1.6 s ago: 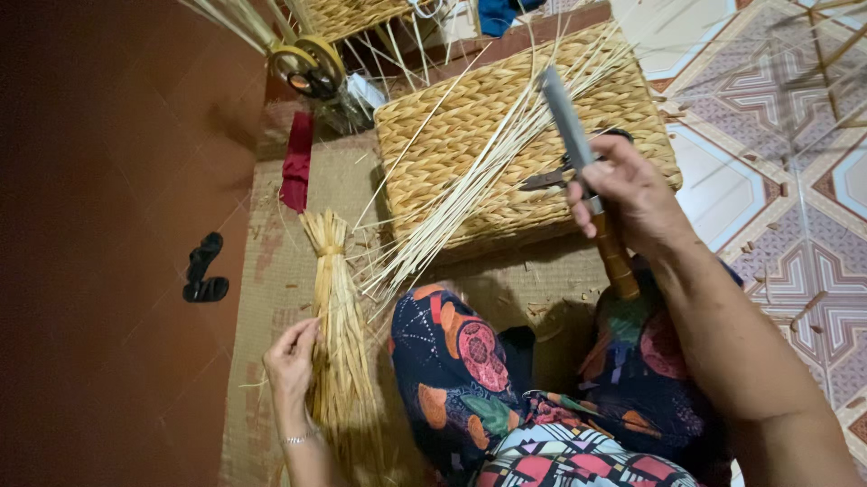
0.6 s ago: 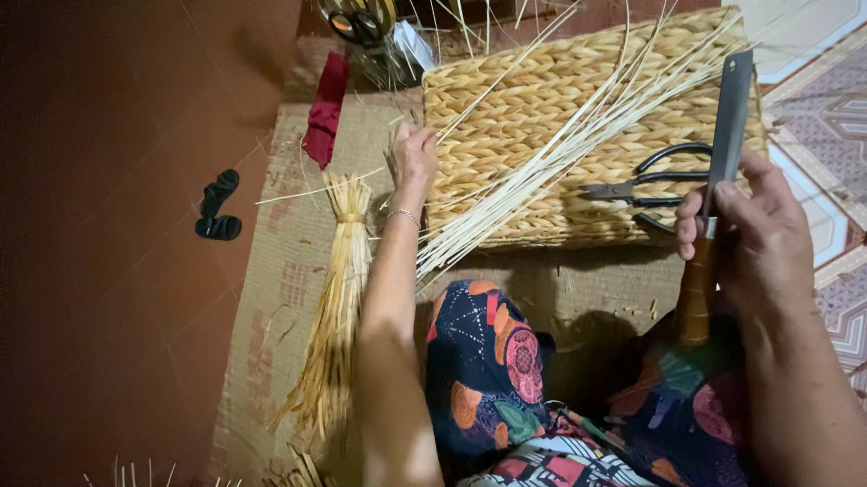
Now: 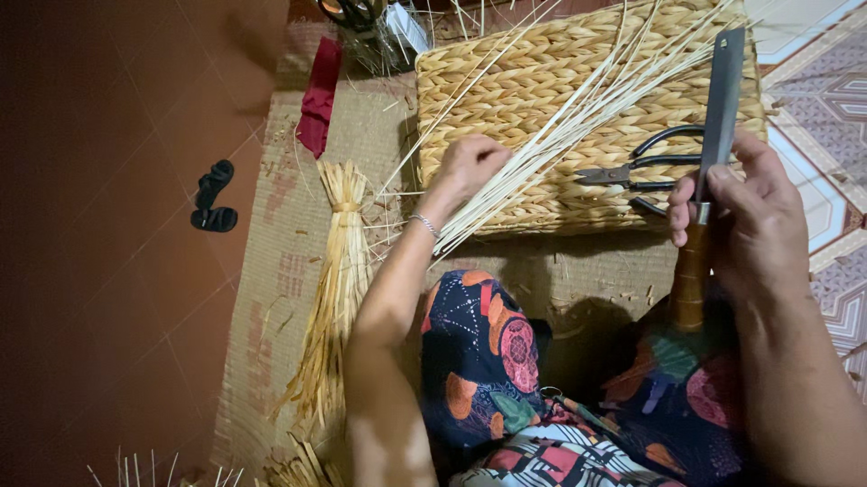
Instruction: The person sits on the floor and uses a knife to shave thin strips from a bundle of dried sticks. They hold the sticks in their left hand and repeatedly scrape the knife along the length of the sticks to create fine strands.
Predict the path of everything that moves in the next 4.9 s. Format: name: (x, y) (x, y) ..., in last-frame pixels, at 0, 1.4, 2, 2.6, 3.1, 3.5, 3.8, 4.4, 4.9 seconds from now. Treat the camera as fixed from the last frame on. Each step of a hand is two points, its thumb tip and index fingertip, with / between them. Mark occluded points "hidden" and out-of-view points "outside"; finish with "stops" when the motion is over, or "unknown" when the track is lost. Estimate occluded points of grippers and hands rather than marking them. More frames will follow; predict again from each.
knife with wooden handle: (709, 183) (758, 217) (619, 237) (601, 242) (704, 207) (646, 209) (683, 206) (711, 195) (738, 189)
long pale dried stick: hidden (686, 133) (673, 121) (669, 112) (741, 117) (743, 99) (717, 121) (704, 139) (695, 147)
left hand: (505, 154)/(503, 155) (485, 202)/(492, 194) (551, 221)/(560, 207) (551, 227)/(563, 215) (524, 236)/(529, 233) (543, 222)/(545, 201) (524, 206)/(528, 202) (492, 217)/(497, 214) (477, 223)/(481, 219)
right hand: (714, 169)/(713, 135) (784, 152)/(776, 109) (623, 235)/(592, 195) (607, 241)/(576, 214) (719, 197)/(697, 149) (652, 205)/(638, 155) (689, 193)/(679, 135) (730, 195)/(727, 139) (748, 191)/(754, 133)

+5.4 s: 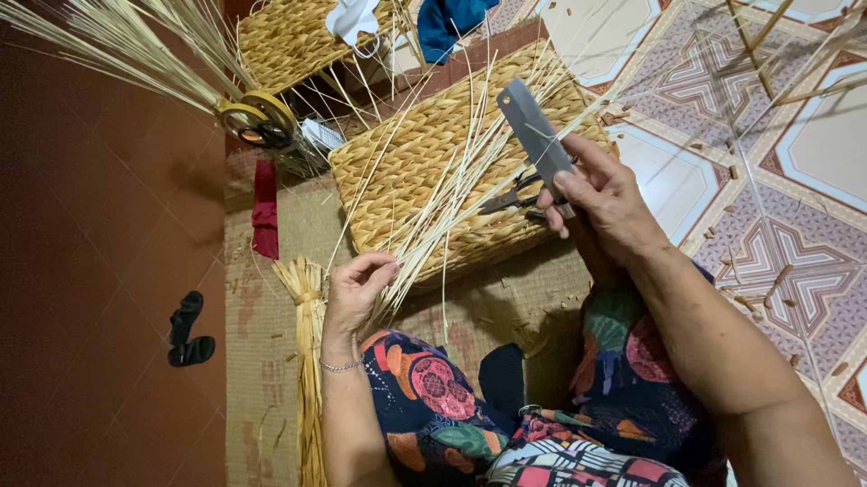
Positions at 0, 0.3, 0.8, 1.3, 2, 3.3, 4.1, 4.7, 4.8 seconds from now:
knife with wooden handle: (559, 180) (565, 176) (519, 201) (537, 197) (500, 232) (593, 165) (568, 218) (525, 247) (552, 225)
long pale dried stick: (542, 154) (542, 155) (534, 150) (503, 133) (528, 155) (525, 162) (530, 155) (517, 157) (508, 146)
left hand: (393, 269)/(394, 261) (392, 273)/(395, 266) (432, 245)/(433, 232) (441, 227)/(443, 217) (467, 241)/(469, 229) (452, 251)/(456, 241) (462, 244)/(462, 236) (458, 234)/(457, 232) (454, 234)/(454, 226)
right hand: (561, 177)/(553, 134) (569, 170)/(566, 132) (523, 202)/(516, 170) (535, 209)/(511, 155) (494, 246)/(485, 217) (587, 139)/(591, 123) (576, 157)/(512, 153) (509, 200)/(485, 258) (554, 173)/(506, 180)

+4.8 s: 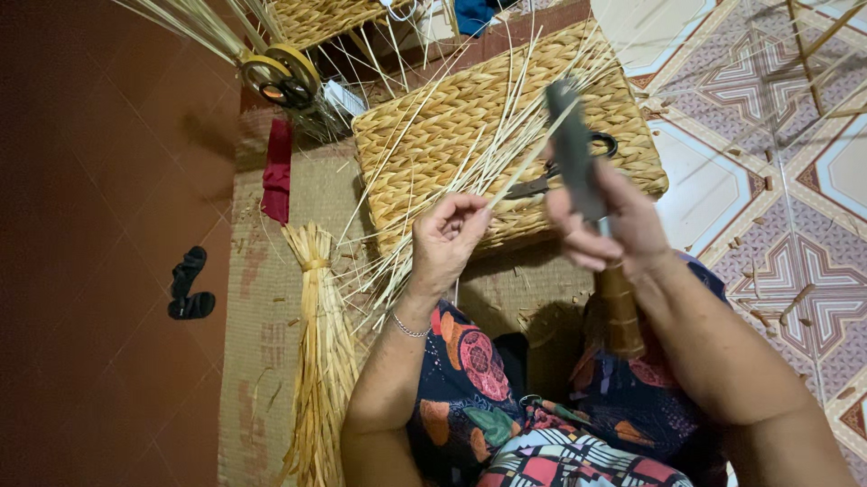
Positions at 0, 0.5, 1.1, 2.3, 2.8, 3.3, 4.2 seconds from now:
knife with wooden handle: (593, 214) (594, 218) (570, 232) (552, 243) (594, 206) (566, 231) (584, 208)
long pale dried stick: (555, 127) (564, 137) (564, 141) (573, 129) (592, 125) stops
right hand: (604, 159)/(551, 162) (602, 159)/(537, 155) (574, 176)/(512, 176) (540, 197)/(531, 264) (608, 154)/(547, 154) (570, 177)/(506, 186) (597, 150)/(528, 159)

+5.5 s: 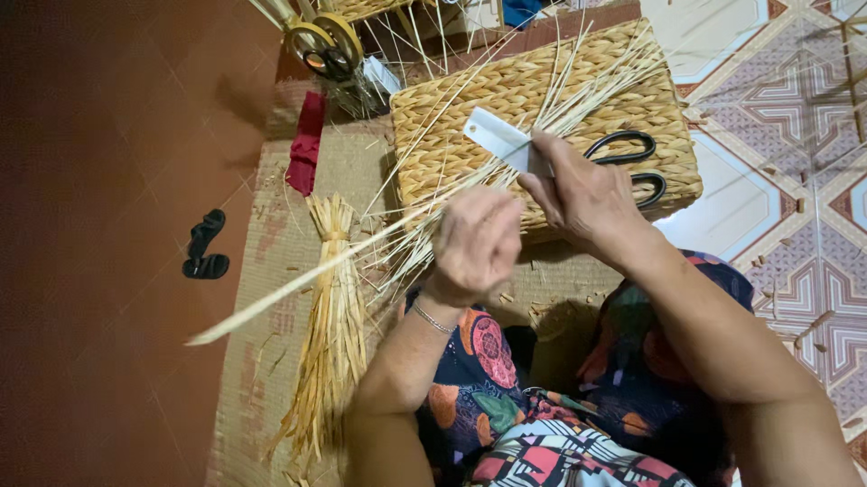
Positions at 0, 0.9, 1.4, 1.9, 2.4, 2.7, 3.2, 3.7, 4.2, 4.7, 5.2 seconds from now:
knife with wooden handle: (545, 168) (565, 184) (557, 194) (582, 172) (702, 125) (631, 164) (643, 147) (568, 206) (616, 168) (565, 199) (624, 166)
long pale dried stick: (569, 115) (587, 131) (593, 140) (611, 168) (618, 170) (617, 159) (613, 163) (624, 147) (619, 143) (636, 138) (627, 149)
thin shaved strip: (345, 254) (414, 280) (463, 253) (469, 263) (462, 308) (480, 315) stops
left hand: (511, 211)/(511, 196) (513, 200)/(515, 195) (521, 205)/(526, 198) (517, 212)/(523, 213) (494, 211)/(499, 209) (503, 192)/(507, 183) (492, 201)/(496, 195) (510, 204)/(510, 200) (483, 211)/(486, 206) (511, 199)/(510, 198) (484, 206)/(483, 207)
right hand: (526, 179)/(538, 135) (560, 192)/(546, 151) (559, 200)/(543, 167) (587, 184)/(583, 126) (699, 116)/(717, 64) (622, 163)/(607, 125) (638, 131)/(639, 111) (557, 197)/(546, 180) (616, 158)/(616, 150) (562, 191)/(560, 183) (630, 160)/(631, 148)

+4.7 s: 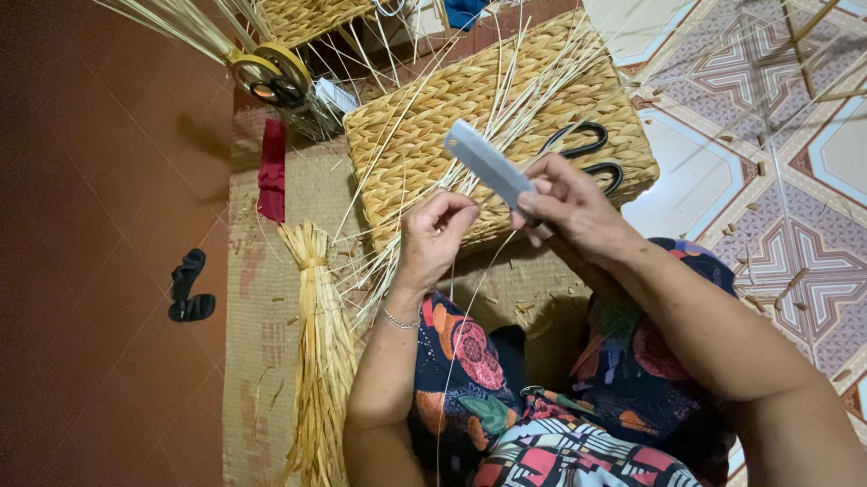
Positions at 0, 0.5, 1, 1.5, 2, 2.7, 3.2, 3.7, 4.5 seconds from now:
knife with wooden handle: (528, 203) (580, 165) (649, 139) (522, 215) (531, 209) (568, 177) (524, 211) (559, 186) (655, 134)
long pale dried stick: (589, 135) (582, 146) (568, 169) (586, 135) (587, 131) (590, 137) (584, 132) (591, 139) (551, 117)
left hand: (475, 210)/(474, 208) (450, 220)/(449, 220) (429, 221)/(430, 220) (470, 209)/(474, 203) (480, 217)/(479, 216) (457, 226)/(459, 222) (473, 215)/(476, 207) (463, 225)/(461, 223) (430, 221)/(431, 219)
right hand: (523, 196)/(521, 187) (584, 159)/(584, 147) (645, 124)/(651, 114) (514, 211)/(502, 190) (530, 201)/(525, 192) (565, 168)/(562, 175) (519, 208)/(506, 188) (560, 179)/(560, 175) (654, 107)/(646, 94)

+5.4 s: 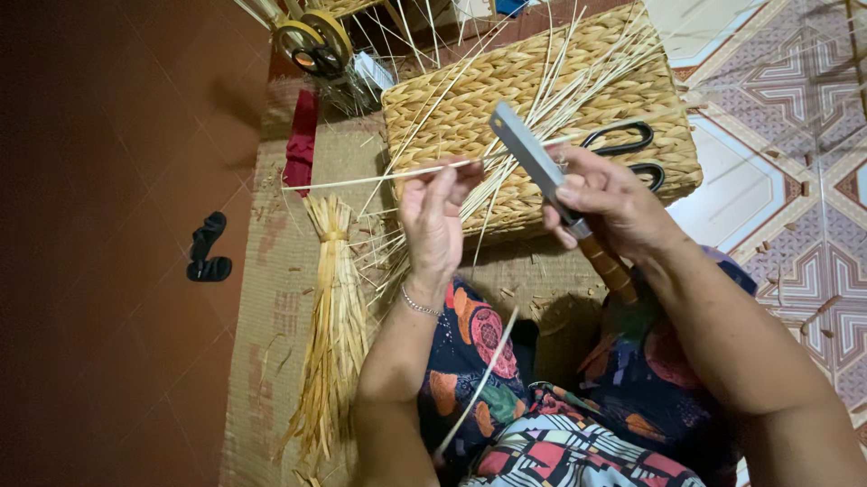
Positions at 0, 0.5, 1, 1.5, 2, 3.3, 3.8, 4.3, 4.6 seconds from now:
knife with wooden handle: (561, 200) (596, 176) (549, 209) (569, 198) (545, 208) (563, 186) (598, 168) (636, 160) (694, 130)
long pale dried stick: (515, 153) (643, 119) (617, 140) (627, 133) (610, 135) (636, 127) (629, 124) (620, 161) (604, 149)
left hand: (448, 171)/(450, 162) (474, 186)/(473, 175) (509, 197)/(515, 188) (505, 206)/(509, 200) (511, 203)/(514, 197) (502, 202)/(503, 195) (485, 210)/(484, 210) (475, 216)/(474, 216) (466, 205)/(468, 205)
right hand: (559, 190)/(535, 161) (596, 164)/(577, 137) (544, 202)/(530, 181) (567, 186)/(560, 161) (542, 203)/(533, 188) (562, 179)/(564, 168) (600, 159)/(602, 153) (637, 149)/(641, 140) (698, 111)/(706, 105)

